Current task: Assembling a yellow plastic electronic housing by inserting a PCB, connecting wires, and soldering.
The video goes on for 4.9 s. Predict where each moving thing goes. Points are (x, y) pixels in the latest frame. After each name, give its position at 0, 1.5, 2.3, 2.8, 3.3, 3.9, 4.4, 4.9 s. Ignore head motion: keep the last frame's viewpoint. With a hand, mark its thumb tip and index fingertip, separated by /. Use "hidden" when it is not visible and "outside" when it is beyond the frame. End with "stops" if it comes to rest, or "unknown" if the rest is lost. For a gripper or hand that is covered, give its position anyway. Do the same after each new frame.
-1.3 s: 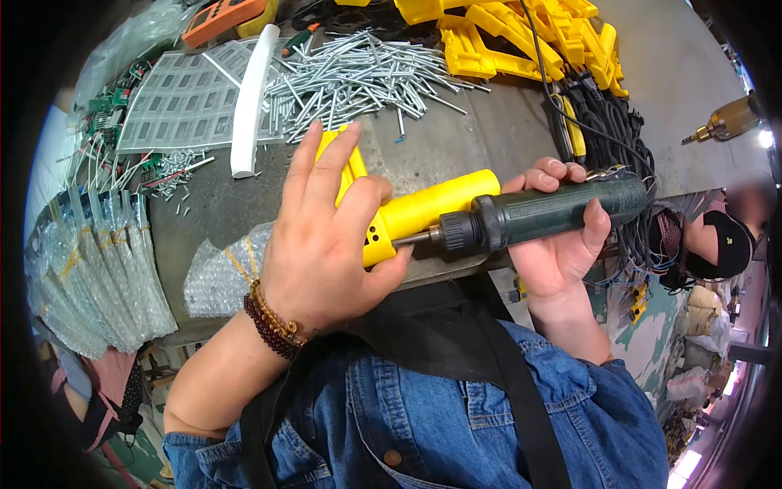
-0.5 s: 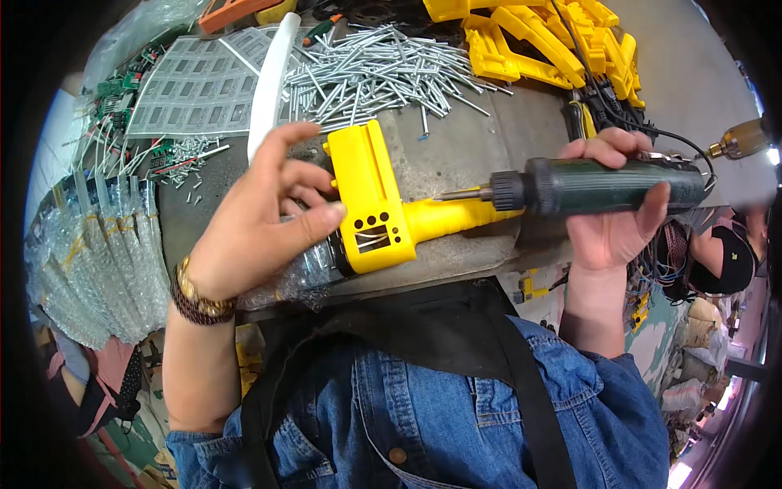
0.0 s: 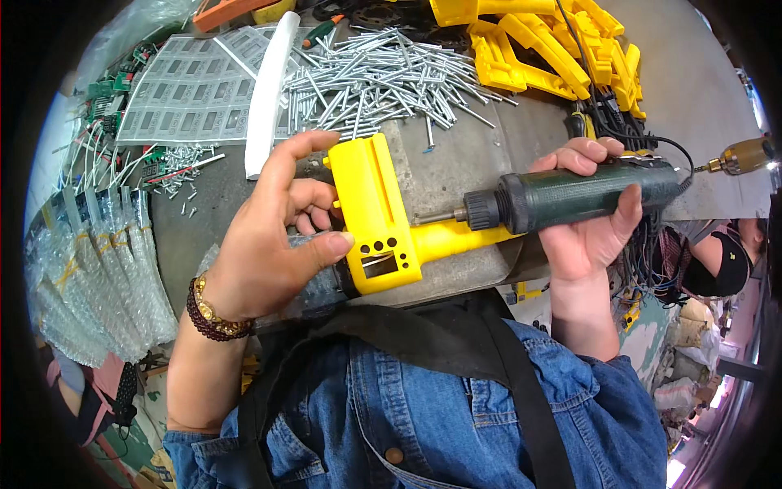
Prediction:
yellow housing with bubble-wrapped blade: (380, 235) (372, 237) (372, 237) (372, 237) (372, 237) (395, 284) (396, 278) (365, 236)
dark green electric screwdriver: (568, 197) (672, 235) (648, 115) stops
strip of round green stickers: (269, 92) (269, 92) (291, 174) (290, 110) (324, 108) stops
left hand: (347, 247)/(328, 141) (320, 225)/(280, 125) (201, 206)/(253, 114) (313, 135)/(315, 127) (327, 211)/(313, 144) (343, 304)/(352, 275) (355, 316)/(355, 265) (332, 285)/(299, 214)
right hand: (646, 201)/(621, 144) (729, 306)/(737, 232) (431, 111)/(413, 58) (431, 175)/(427, 154) (502, 109)/(507, 98) (389, 232)/(393, 217) (387, 215)/(392, 209) (265, 79)/(281, 40)

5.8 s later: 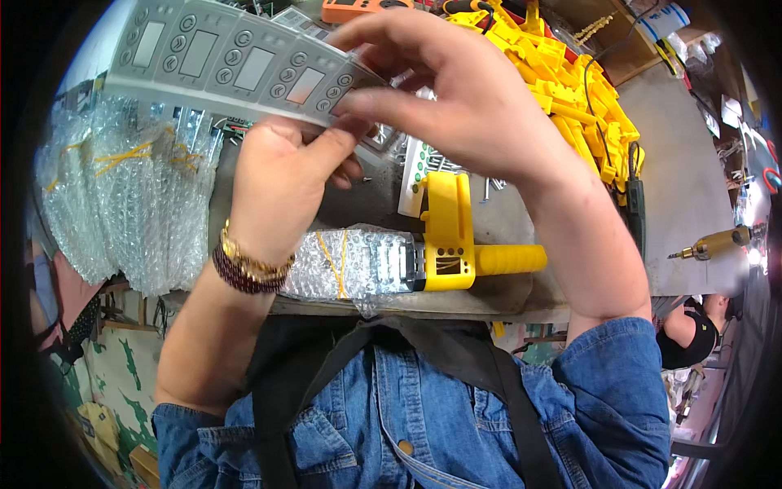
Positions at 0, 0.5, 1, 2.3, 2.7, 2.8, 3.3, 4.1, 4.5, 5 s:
yellow housing with bubble-wrapped blade: (450, 244) (450, 244) (450, 244) (455, 252) (454, 252) (454, 249) (472, 255) (438, 251) stops
strip of grey panel labels: (250, 71) (356, 135) (364, 170) (357, 101) stops
single grey control panel label: (381, 132) (459, 227) (464, 239) (456, 273) (455, 273) (453, 269) (476, 241) hidden hidden hidden
green circuit board with heatsink and wires: (245, 112) (245, 112) (245, 112) (245, 112) (245, 112) (245, 112) (245, 112) (300, 109) (524, 273) (525, 308)
left hand: (364, 121)/(369, 118) (433, 217)/(440, 195) (449, 240)/(455, 241) (400, 298)/(407, 233) (407, 297)/(422, 251) (405, 292)/(432, 270) (409, 303)/(440, 240) (286, 17)/(277, 16) (426, 166)/(497, 126) (430, 301)/(452, 281)
right hand: (362, 103)/(353, 58) (473, 243)/(472, 194) (474, 246)/(485, 228) (476, 263)/(488, 227) (472, 266)/(485, 234) (470, 263)/(483, 240) (520, 260)/(508, 232) (475, 241)/(491, 208) (511, 264)/(479, 242) (553, 272)/(491, 266)

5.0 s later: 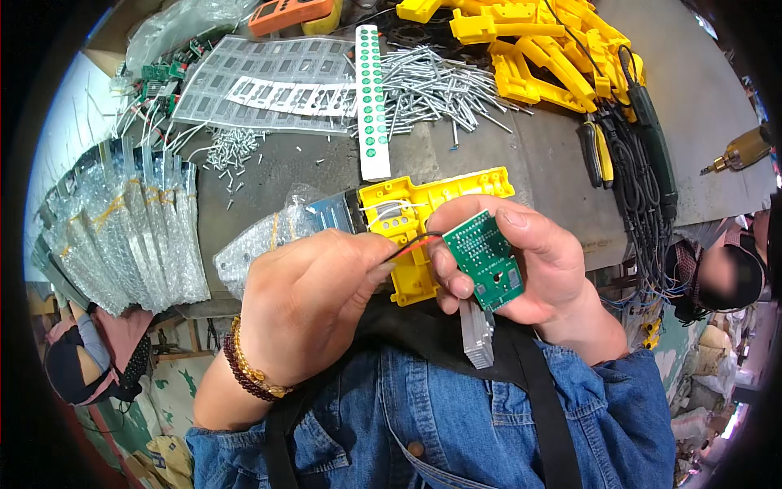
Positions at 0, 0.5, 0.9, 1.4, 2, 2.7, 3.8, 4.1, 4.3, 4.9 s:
yellow housing with bubble-wrapped blade: (397, 214) (397, 214) (397, 214) (397, 214) (404, 216) (352, 250) (359, 226) (385, 191) (410, 230) (402, 219)
green circuit board with heatsink and wires: (484, 259) (491, 292) (474, 312) (538, 242) (580, 231) (506, 379) (443, 358) (435, 204) (432, 197) (433, 206)
left hand: (375, 270)/(388, 244) (382, 331)/(390, 317) (367, 311)/(363, 315) (373, 256)/(362, 216) (373, 241)/(380, 204) (346, 294)/(277, 236) (326, 264)/(298, 221) (371, 223)/(388, 153) (379, 210)/(389, 169) (399, 178)/(389, 180)
right hand: (513, 206)/(427, 215) (548, 289)/(455, 273) (576, 301)/(467, 292) (607, 193)/(502, 180) (623, 190)/(566, 169) (516, 409)/(442, 378) (464, 380)/(389, 307) (414, 151)/(385, 168) (421, 144)/(396, 156) (436, 286)/(413, 237)

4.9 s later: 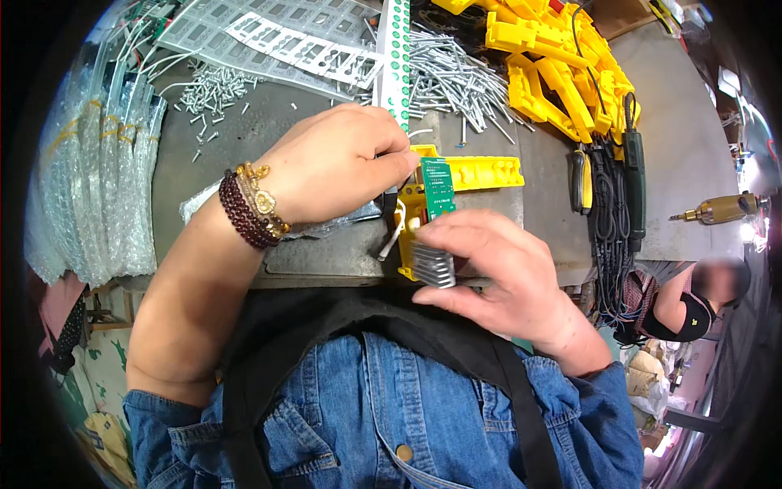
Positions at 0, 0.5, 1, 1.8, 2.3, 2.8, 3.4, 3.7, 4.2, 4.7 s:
green circuit board with heatsink and wires: (439, 202) (431, 182) (429, 197) stops
bundled black power cord: hidden hidden (624, 220) (257, 34) (267, 46) (264, 64) (273, 61) (283, 59) (288, 64) (288, 65)
black and yellow soldering iron: hidden hidden hidden hidden hidden hidden (544, 147) (531, 152) stops
left hand: (403, 164)/(387, 164) (391, 167)/(375, 163) (395, 157)/(394, 136) (371, 153)/(391, 26) (389, 145)/(373, 82) (369, 191)/(388, 168) (384, 186)/(380, 176) (392, 181)/(384, 166) stops
right hand: (427, 287)/(421, 232) (410, 298)/(401, 239) (647, 199)/(646, 194) (368, 217)/(370, 197) (373, 65)/(382, 49) outside (616, 110)/(587, 102) (605, 114)/(572, 109) (594, 114)/(579, 118) (580, 110)/(578, 119)

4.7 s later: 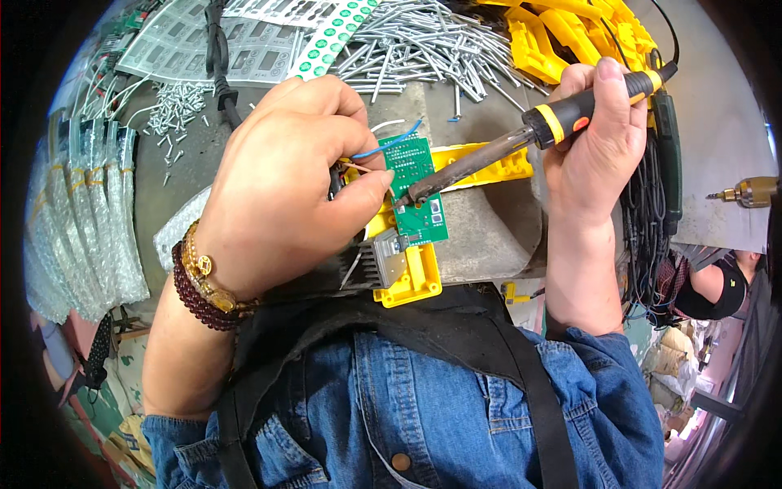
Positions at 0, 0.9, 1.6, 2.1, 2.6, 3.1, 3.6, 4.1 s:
black and yellow soldering iron: (544, 126) (542, 129) (537, 121) (546, 125) (545, 125) (546, 126) (562, 127) (574, 124)
left hand: (365, 175)/(352, 162) (370, 181)/(356, 171) (366, 179)/(356, 168) (369, 182)/(359, 173) stops
right hand: (605, 64)/(603, 76) (607, 69)/(604, 70) (592, 57)/(585, 50) (603, 61)/(593, 62) (604, 65)/(596, 70) (610, 69)/(597, 76) (629, 69)/(609, 84) (621, 72)/(610, 74)

